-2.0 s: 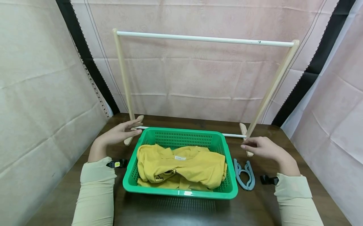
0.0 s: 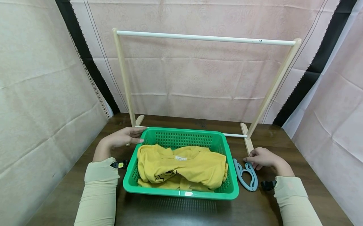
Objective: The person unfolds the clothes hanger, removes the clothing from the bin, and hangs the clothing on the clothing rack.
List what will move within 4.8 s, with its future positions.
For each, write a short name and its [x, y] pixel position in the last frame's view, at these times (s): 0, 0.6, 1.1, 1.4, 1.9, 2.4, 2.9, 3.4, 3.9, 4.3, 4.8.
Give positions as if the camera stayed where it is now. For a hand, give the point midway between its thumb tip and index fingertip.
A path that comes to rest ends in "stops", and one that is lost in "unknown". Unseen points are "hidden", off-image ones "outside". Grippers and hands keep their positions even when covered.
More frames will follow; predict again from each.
blue folding clothes hanger: [248, 180] [248, 180] [247, 179] [247, 178] [247, 176] [247, 168] [249, 157] [234, 152] [212, 148] [207, 147] [207, 146]
right hand: [246, 162] [243, 161] [244, 159] [244, 157] [245, 154] [249, 146] [254, 137] [242, 130] [221, 124] [216, 124] [216, 123]

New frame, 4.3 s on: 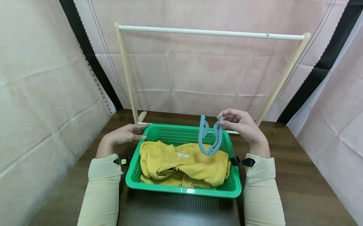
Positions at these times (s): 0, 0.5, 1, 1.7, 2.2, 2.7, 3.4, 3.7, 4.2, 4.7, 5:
blue folding clothes hanger: [209, 145] [209, 144] [208, 144] [200, 149] [197, 150] [196, 149] [195, 149] [195, 149] [195, 149] [193, 147] [194, 146]
left hand: [147, 130] [144, 123] [160, 108] [190, 123] [189, 128] [187, 128] [186, 127] [186, 127] [187, 132] [184, 131] [182, 130]
right hand: [219, 122] [219, 121] [218, 121] [208, 126] [205, 127] [205, 129] [207, 128] [205, 131] [206, 132] [208, 131] [211, 130]

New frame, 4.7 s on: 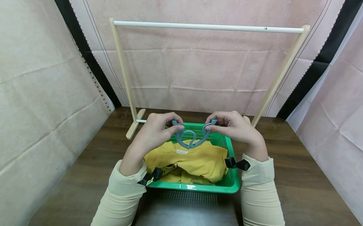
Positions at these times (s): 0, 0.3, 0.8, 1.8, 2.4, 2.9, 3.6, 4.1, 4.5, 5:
blue folding clothes hanger: [191, 144] [192, 143] [194, 137] [197, 121] [196, 118] [196, 110] [196, 104] [195, 107] [194, 111] [195, 113]
left hand: [182, 128] [180, 128] [177, 130] [175, 128] [174, 125] [171, 120] [174, 119] [173, 120] [170, 121] [168, 122]
right hand: [206, 128] [209, 126] [216, 123] [231, 108] [231, 105] [232, 106] [229, 107] [222, 116] [216, 121] [218, 121]

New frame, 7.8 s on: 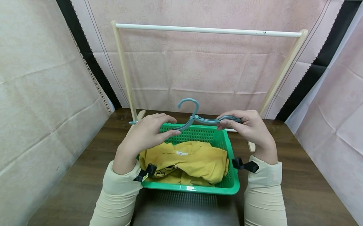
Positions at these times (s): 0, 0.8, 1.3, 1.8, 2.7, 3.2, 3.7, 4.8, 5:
blue folding clothes hanger: [194, 117] [200, 111] [202, 115] [201, 114] [200, 113] [197, 111] [196, 111] [201, 115] [200, 114]
right hand: [220, 123] [225, 119] [221, 122] [221, 122] [235, 116] [243, 114] [232, 113] [224, 113] [224, 114]

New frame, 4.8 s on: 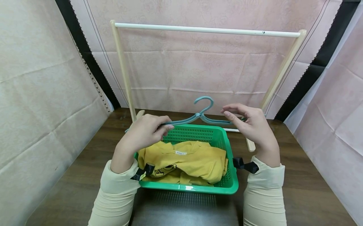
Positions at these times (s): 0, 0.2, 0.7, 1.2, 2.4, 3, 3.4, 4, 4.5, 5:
blue folding clothes hanger: [200, 115] [199, 114] [198, 112] [197, 110] [209, 122] [222, 121] [232, 118] [233, 118] [232, 118] [229, 119]
left hand: [171, 129] [170, 129] [170, 128] [169, 127] [179, 136] [179, 140] [166, 139] [158, 146] [155, 144] [156, 136]
right hand: [223, 113] [223, 113] [223, 118] [224, 119] [206, 127] [220, 126] [230, 123] stops

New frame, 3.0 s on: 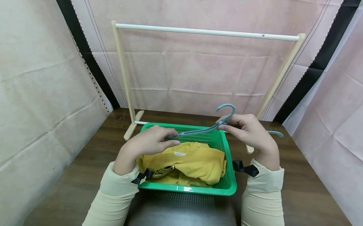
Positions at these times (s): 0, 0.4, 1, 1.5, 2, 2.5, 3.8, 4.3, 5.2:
blue folding clothes hanger: [221, 122] [231, 119] [232, 120] [231, 119] [228, 120] [231, 119] [216, 120] [221, 115] [209, 119]
yellow shirt: [180, 163] [180, 163] [180, 163] [180, 162] [180, 159] [179, 157] [182, 157] stops
left hand: [178, 141] [165, 140] [157, 147] [154, 145] [155, 136] [159, 127] [168, 128] [166, 120] [178, 126]
right hand: [219, 127] [229, 124] [229, 123] [229, 124] [227, 125] [227, 124] [214, 125] [217, 119] [206, 123]

